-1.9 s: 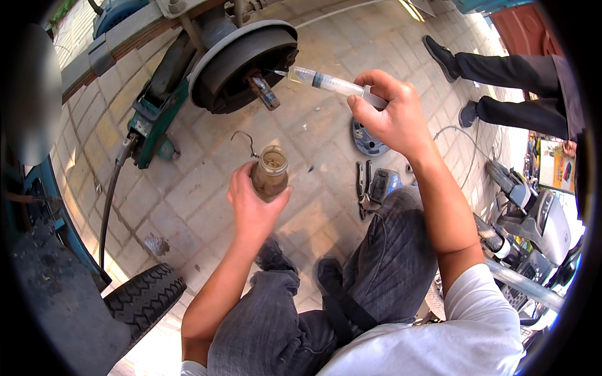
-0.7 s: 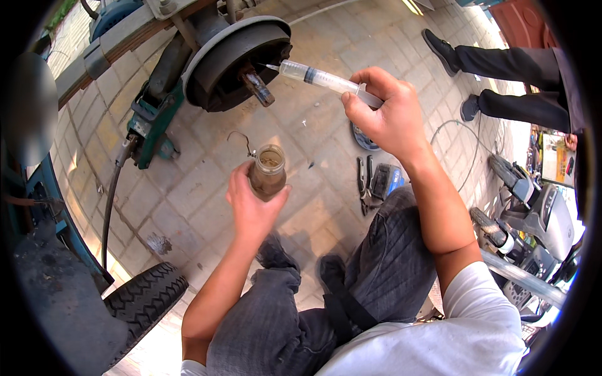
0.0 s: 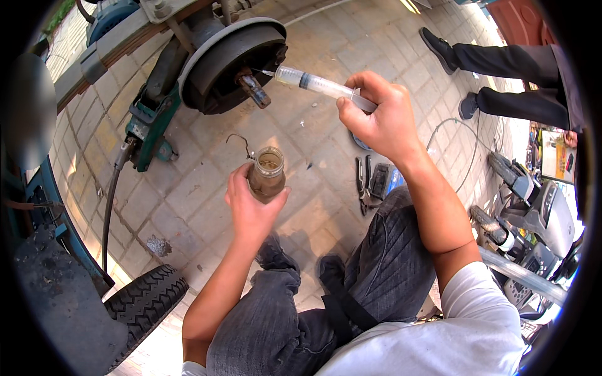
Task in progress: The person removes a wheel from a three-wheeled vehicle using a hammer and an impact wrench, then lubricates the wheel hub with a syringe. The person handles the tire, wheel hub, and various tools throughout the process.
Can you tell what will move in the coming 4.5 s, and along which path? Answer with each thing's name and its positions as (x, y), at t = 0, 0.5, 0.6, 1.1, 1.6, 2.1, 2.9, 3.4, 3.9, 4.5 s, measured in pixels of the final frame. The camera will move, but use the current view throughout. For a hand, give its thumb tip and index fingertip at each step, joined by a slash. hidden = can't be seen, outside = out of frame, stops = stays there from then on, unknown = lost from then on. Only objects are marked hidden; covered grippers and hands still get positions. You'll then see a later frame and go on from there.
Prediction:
clear plastic syringe: (324, 86) (323, 91) (322, 91) (315, 92) (308, 93) (321, 89) (332, 103) (334, 113) (335, 116) (338, 121)
right hand: (341, 103)/(349, 92) (340, 106)/(350, 94) (340, 107)/(350, 96) (333, 109)/(345, 95) (327, 109)/(339, 88) (339, 107)/(354, 92) (354, 119)/(362, 108) (354, 133)/(363, 117) (353, 137)/(364, 119) (361, 139)/(368, 125)

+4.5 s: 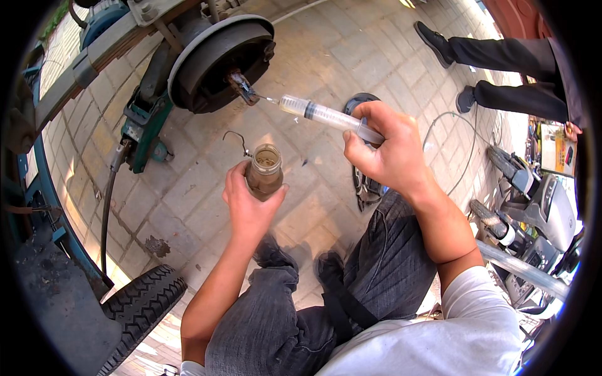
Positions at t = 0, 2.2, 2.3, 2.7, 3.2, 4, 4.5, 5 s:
clear plastic syringe: (329, 116) hidden hidden (346, 117) (337, 116) (332, 100) (318, 96) (319, 101)
small glass oil bottle with wire hook: (264, 173) (266, 163) (270, 161) (261, 176) stops

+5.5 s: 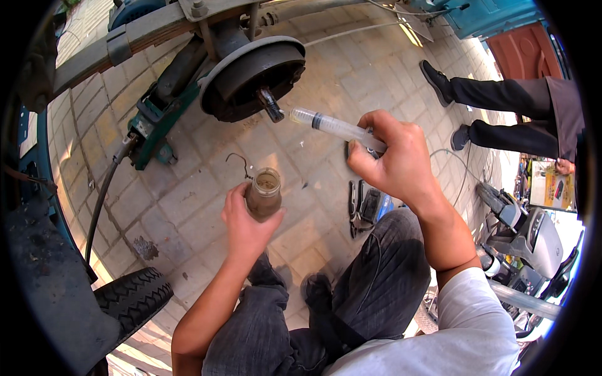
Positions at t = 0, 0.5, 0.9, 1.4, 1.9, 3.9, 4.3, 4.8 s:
clear plastic syringe: (337, 128) (341, 133) (345, 138) (350, 145) (353, 143) (259, 170) (221, 183) (118, 144)
small glass oil bottle with wire hook: (264, 195) (264, 193) (264, 189) (263, 186) (262, 185) (243, 185) (216, 193) (140, 162)
left hand: (281, 212)/(248, 184) (282, 211)/(249, 182) (281, 207)/(248, 179) (280, 203)/(249, 175) (280, 202)/(248, 175) (252, 204)/(219, 181) (236, 202)/(196, 180) (173, 174)/(129, 149)
right hand: (354, 147)/(365, 130) (359, 150)/(370, 133) (364, 157)/(374, 137) (371, 165)/(380, 144) (373, 164)/(382, 144) unknown

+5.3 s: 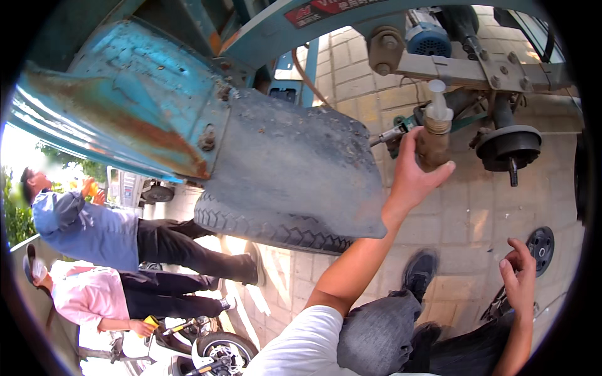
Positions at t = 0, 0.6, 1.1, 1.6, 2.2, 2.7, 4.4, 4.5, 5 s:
clear plastic syringe: (437, 103) (452, 178) (480, 189) (478, 197) (433, 197) (393, 180) (375, 188) (375, 188) (470, 239)
small glass oil bottle with wire hook: (434, 139) (437, 194) (462, 206) (460, 211) (438, 206) (409, 190) (394, 195) (395, 195) (461, 236)
left hand: (449, 166)/(423, 129) (441, 217)/(424, 179) (456, 230)/(444, 193) (456, 232)/(446, 197) (443, 222)/(433, 193) (414, 202)/(403, 180) (401, 206)/(387, 185) (401, 205)/(389, 186) (458, 250)/(461, 217)
right hand: (504, 264)/(511, 242) (491, 251)/(495, 228) unknown

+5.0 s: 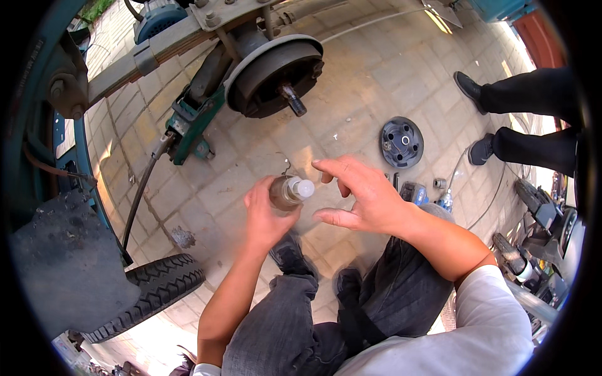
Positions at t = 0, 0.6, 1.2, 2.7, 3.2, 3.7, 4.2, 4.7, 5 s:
clear plastic syringe: (298, 189) (340, 175) (363, 160) (397, 79) (394, 73) stops
small glass oil bottle with wire hook: (286, 193) (299, 194) (274, 180) (282, 186) stops
left hand: (294, 207)/(271, 177) (305, 210)/(283, 181) (281, 196)/(255, 170) (298, 197)/(269, 176) unknown
right hand: (322, 211)/(317, 164) (365, 167)/(361, 154) (388, 163)/(394, 154) (417, 92)/(420, 72) (413, 86)/(415, 68) stops

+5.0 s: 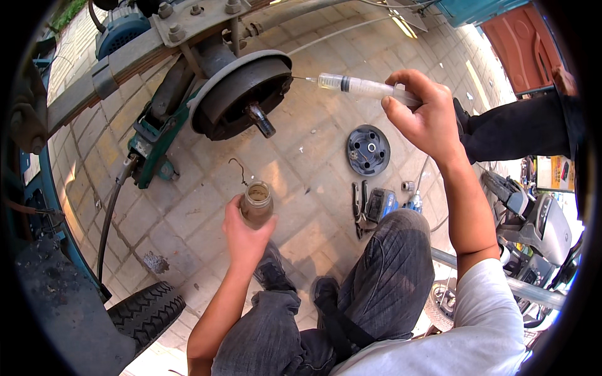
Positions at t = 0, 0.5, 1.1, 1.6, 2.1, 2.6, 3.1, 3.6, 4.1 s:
clear plastic syringe: (367, 88) (367, 92) (367, 92) (367, 92) (358, 99) (360, 97) (367, 94) (340, 51) (336, 43)
right hand: (388, 101)/(393, 86) (388, 105)/(393, 89) (387, 105)/(392, 88) (387, 106)/(393, 89) (377, 112)/(383, 95) (381, 108)/(384, 93) (385, 105)/(388, 93) (366, 48)/(358, 42) (363, 35)/(350, 25)

